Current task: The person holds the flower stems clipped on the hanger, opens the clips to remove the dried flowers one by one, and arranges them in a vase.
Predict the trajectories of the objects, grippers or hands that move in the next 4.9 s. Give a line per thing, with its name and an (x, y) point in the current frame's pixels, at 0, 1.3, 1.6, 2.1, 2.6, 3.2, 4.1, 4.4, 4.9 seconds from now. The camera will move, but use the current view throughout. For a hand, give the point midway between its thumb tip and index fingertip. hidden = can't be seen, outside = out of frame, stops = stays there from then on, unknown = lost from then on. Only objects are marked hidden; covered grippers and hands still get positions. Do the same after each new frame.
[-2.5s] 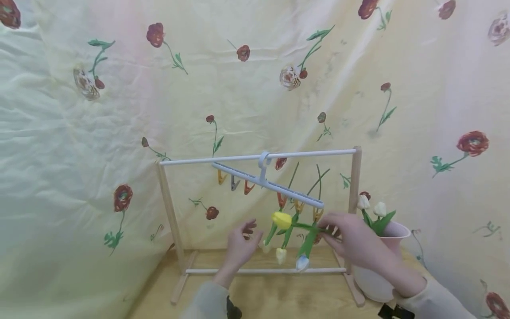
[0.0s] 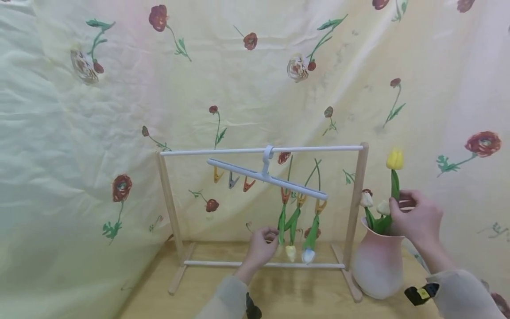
bright yellow tulip: (396, 193) hidden (383, 215) stops
white tulip: (283, 218) (282, 218) (284, 219) (285, 218) (288, 222) (289, 222) (284, 235) (280, 244) (255, 262)
left hand: (288, 236) (290, 238) (291, 238) (293, 240) (297, 242) (298, 240) (290, 259) (282, 266) (248, 285)
right hand: (403, 196) (360, 195) (325, 203) (301, 209) (293, 200) (294, 192) (295, 194) stops

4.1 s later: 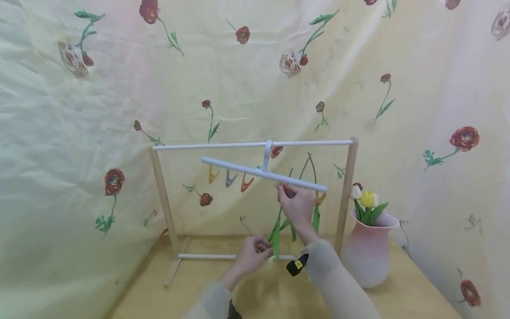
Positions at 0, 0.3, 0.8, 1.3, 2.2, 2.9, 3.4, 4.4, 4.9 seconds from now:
white tulip: (277, 229) (272, 237) (247, 255) (247, 272) (257, 272) (257, 276) (259, 270) (310, 180) (353, 157)
left hand: (282, 251) (274, 258) (241, 276) (235, 285) (246, 281) (249, 281) (252, 275) (264, 252) (278, 243)
right hand: (287, 188) (287, 187) (290, 190) (289, 191) (267, 245) (271, 281) (274, 272) (327, 186) (365, 161)

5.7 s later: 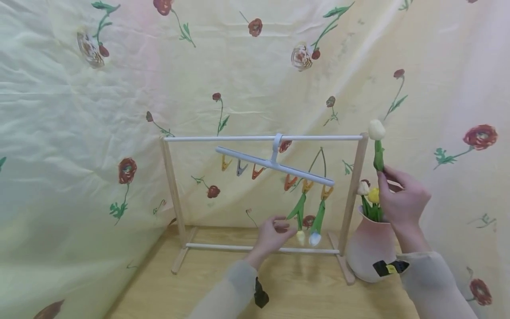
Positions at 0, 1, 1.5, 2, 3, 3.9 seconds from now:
white tulip: (380, 167) (377, 192) (376, 197) (377, 208) stops
pale yellow tulip: (300, 206) (302, 211) (303, 211) (303, 210) (306, 213) (309, 213)
left hand: (301, 225) (309, 233) (311, 233) (312, 232) (316, 233) (321, 236)
right hand: (391, 168) (391, 198) (389, 204) (384, 201) (321, 198) (318, 190)

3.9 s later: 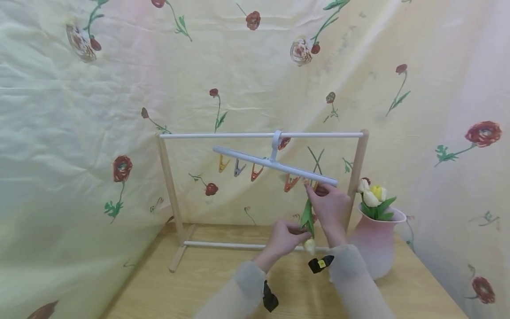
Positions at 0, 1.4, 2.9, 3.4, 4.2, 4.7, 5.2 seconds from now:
pale yellow tulip: (308, 213) (282, 232) (266, 253) (267, 256) (268, 261) (270, 265) (272, 262)
left hand: (320, 234) (281, 255) (250, 267) (251, 267) (253, 266) stops
right hand: (317, 188) (315, 190) (318, 196) (292, 226) (283, 264) (287, 266) (290, 263)

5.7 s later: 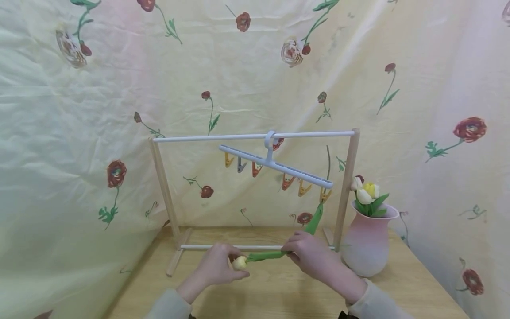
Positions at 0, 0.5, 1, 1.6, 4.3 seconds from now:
pale yellow tulip: (273, 255) (286, 219) (328, 174) (375, 163) hidden
light blue tulip: (316, 219) (316, 219) (316, 219) (316, 219) (299, 215)
left hand: (256, 268) (263, 261) (282, 259) (300, 231) (320, 237)
right hand: (292, 253) (310, 222) (347, 186) (386, 170) unknown

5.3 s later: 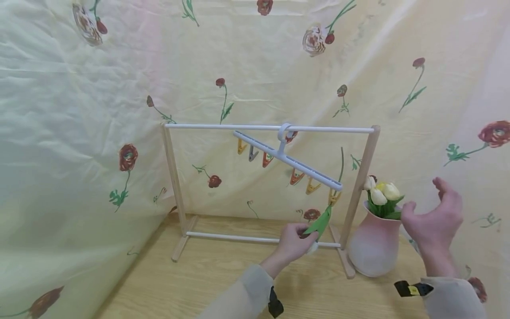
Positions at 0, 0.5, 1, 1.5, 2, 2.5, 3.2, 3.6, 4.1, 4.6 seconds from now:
light blue tulip: (323, 221) (323, 222) (322, 222) (320, 221) (319, 222) (307, 238) (286, 254) (284, 255) (291, 263) (293, 264)
pale blue clip hanger: (284, 158) (284, 158) (283, 158) (280, 159) (280, 160) (283, 161) (288, 161) (304, 167) stops
left hand: (327, 235) (330, 237) (329, 238) (329, 236) (327, 238) (306, 255) (276, 264) (272, 262) (276, 265) (278, 265)
right hand: (434, 188) (371, 191) (338, 195) (334, 193) (335, 193) (336, 193) (339, 199) (353, 203) (319, 245) (307, 267)

